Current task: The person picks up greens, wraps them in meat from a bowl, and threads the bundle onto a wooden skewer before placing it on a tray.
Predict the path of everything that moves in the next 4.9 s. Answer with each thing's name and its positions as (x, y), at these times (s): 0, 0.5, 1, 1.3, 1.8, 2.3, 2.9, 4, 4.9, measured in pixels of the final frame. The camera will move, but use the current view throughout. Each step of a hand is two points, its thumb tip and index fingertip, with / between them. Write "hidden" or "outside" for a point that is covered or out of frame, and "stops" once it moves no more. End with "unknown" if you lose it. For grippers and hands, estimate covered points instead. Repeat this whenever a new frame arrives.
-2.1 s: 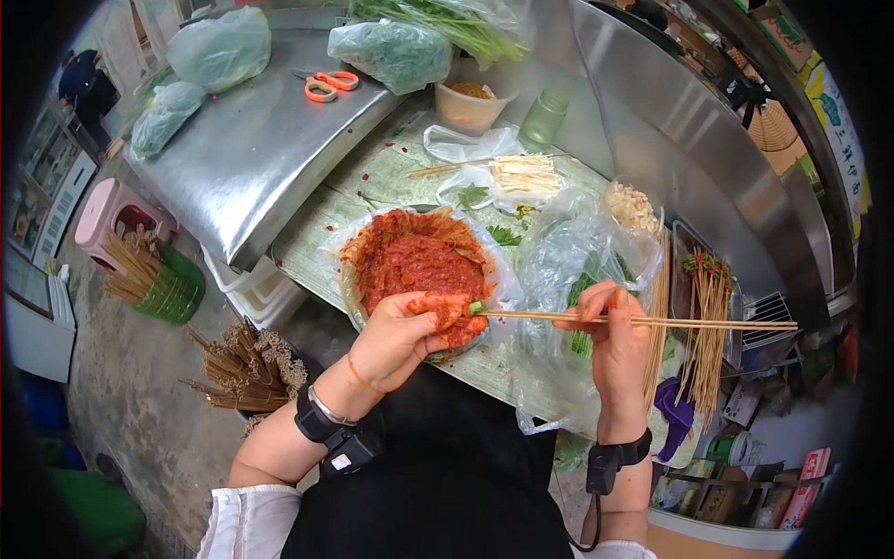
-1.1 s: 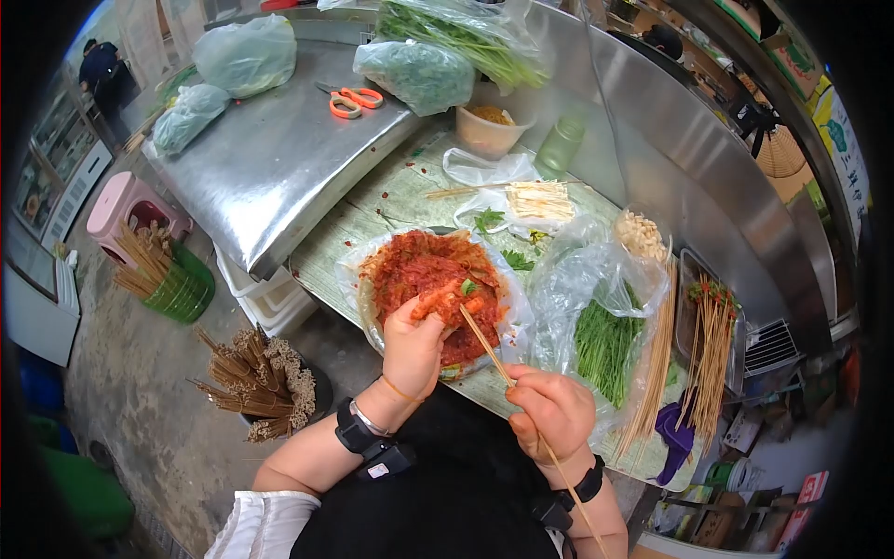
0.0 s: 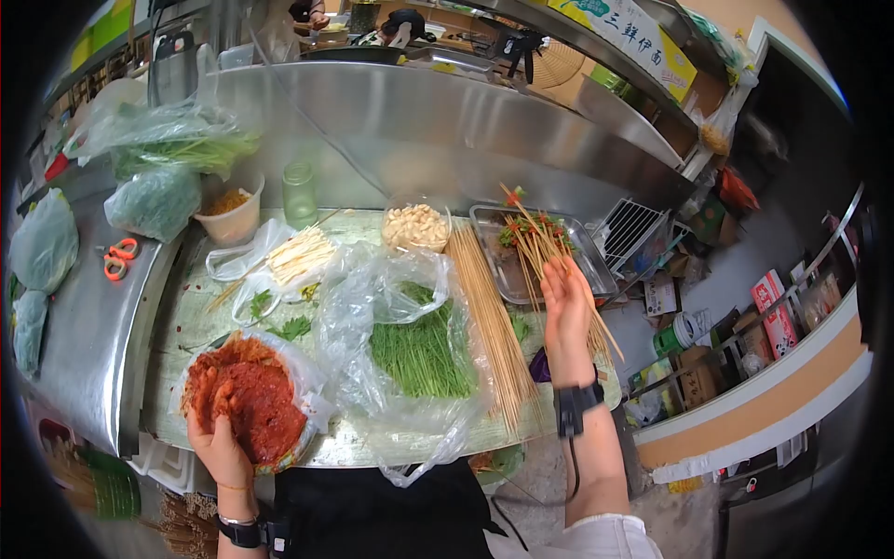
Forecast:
small bunch of greens: hidden hidden hidden hidden (423, 348) (441, 364) (305, 420) (339, 411) (352, 421)
left hand: (224, 413)/(204, 375) (213, 409)/(205, 382) (217, 410)/(213, 385) (221, 413)/(215, 386) (220, 413)/(215, 387) (232, 408)/(222, 384) (300, 436)/(305, 423) (200, 419)/(197, 405) (208, 402)/(208, 392)
right hand: (574, 273)/(565, 256) (534, 279)/(523, 278) (417, 353)/(424, 358) (449, 342)/(446, 348) (415, 344)/(423, 348) (448, 361)/(444, 369) (329, 434)/(329, 422) (353, 409)/(355, 396) (365, 419)/(369, 409)

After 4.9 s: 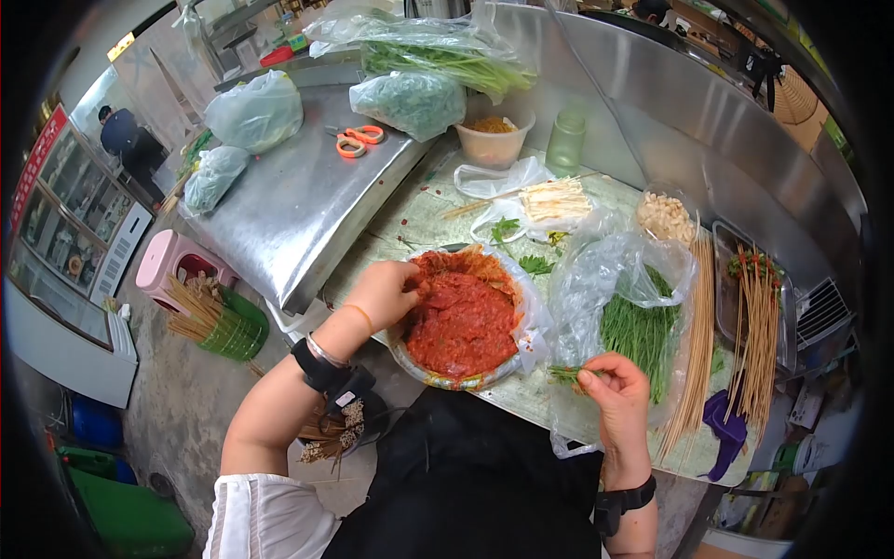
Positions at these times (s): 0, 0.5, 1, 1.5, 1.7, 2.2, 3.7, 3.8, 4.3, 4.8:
small bunch of greens: (567, 375) (571, 378) (564, 381) (496, 356) (480, 337) (490, 323) (483, 289) (482, 292) (492, 328) (495, 323)
slice of red marinated meat: (419, 285) (429, 295) (432, 292) (455, 301) (464, 320) (465, 321) (460, 299) (459, 302) (469, 329) (473, 326)
pair of wooden skewers: hidden hidden hidden hidden hidden hidden (602, 358) (593, 371) (608, 316) (618, 319)
left hand: (417, 297)/(423, 288) (423, 299)/(423, 291) (443, 302)/(444, 299) (462, 308)/(468, 306) (467, 322)/(479, 318) (469, 326)/(478, 312) (461, 305)/(464, 285) (462, 308)/(465, 285) (464, 341)/(476, 325) (468, 342)/(479, 321)
right hand: (582, 378)/(589, 370) (587, 382)/(594, 373) (580, 384)/(587, 374) (524, 365)/(526, 354) (497, 341)/(501, 334) (644, 322)/(645, 312) (543, 364)/(539, 356) (533, 370)/(524, 364) (588, 297)/(563, 307) (588, 299)/(563, 312)

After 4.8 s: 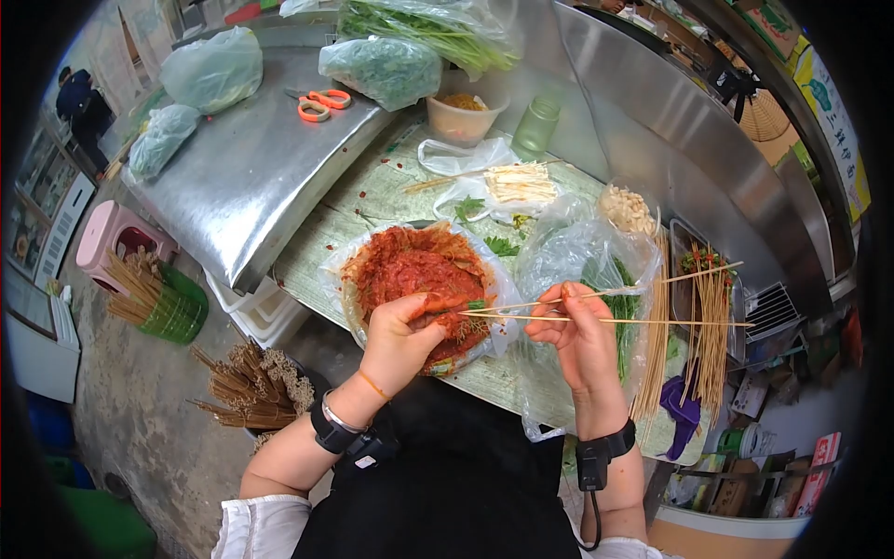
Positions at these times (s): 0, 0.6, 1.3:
small bunch of greens: (474, 306) (473, 310) (455, 278)
slice of red marinated meat: (450, 309) (448, 314) (438, 290)
pair of wooden skewers: (603, 306) (622, 291) (613, 376)
left hand: (445, 325)/(456, 303) (442, 321)/(460, 306) (421, 297)/(435, 275)
right hand: (574, 285)/(548, 296) (565, 279)/(543, 291) (556, 334)/(530, 333)

